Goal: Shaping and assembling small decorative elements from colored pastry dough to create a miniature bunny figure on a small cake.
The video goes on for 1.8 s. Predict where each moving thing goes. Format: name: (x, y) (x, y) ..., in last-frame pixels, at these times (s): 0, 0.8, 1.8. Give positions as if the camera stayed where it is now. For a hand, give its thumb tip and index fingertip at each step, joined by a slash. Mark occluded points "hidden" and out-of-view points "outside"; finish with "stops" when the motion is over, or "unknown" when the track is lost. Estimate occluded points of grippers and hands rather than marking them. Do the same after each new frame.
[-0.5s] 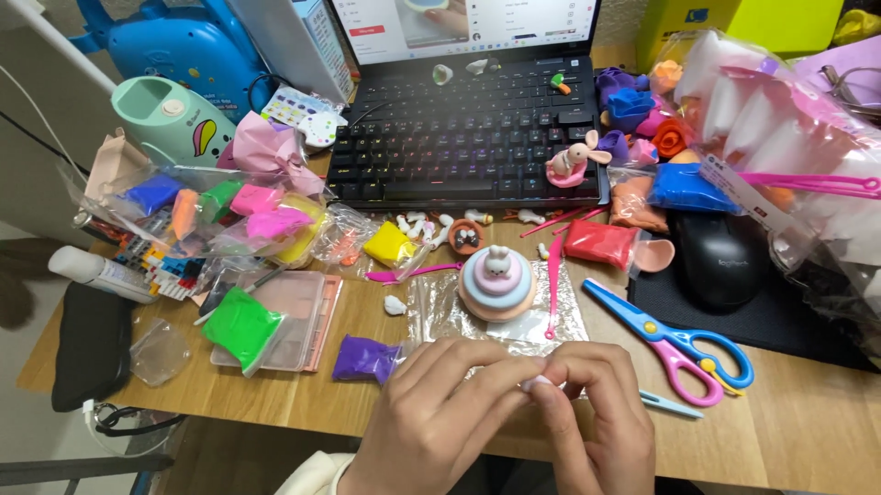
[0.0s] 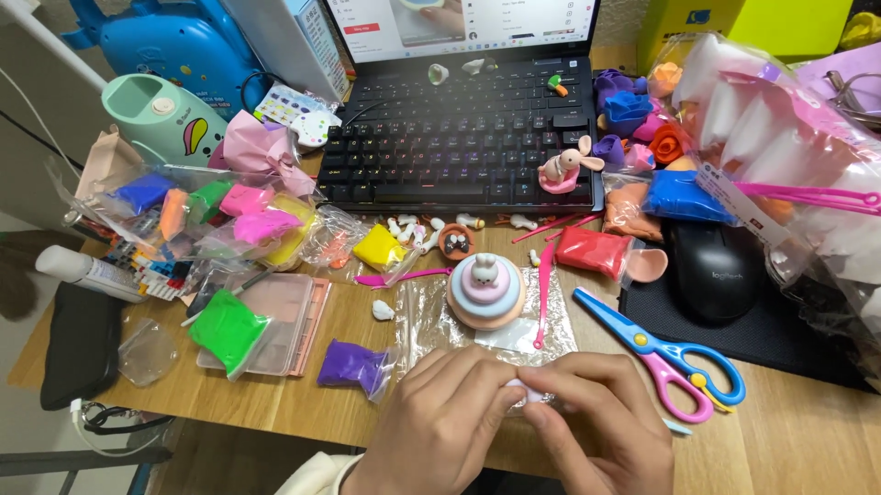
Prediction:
small pale lavender dough piece: (529, 392) (503, 396) (330, 400)
left hand: (518, 388)/(513, 385) (471, 374)/(473, 376) (266, 415)/(284, 363)
right hand: (528, 404)/(529, 373) (514, 411)/(507, 401) (358, 405)/(339, 402)

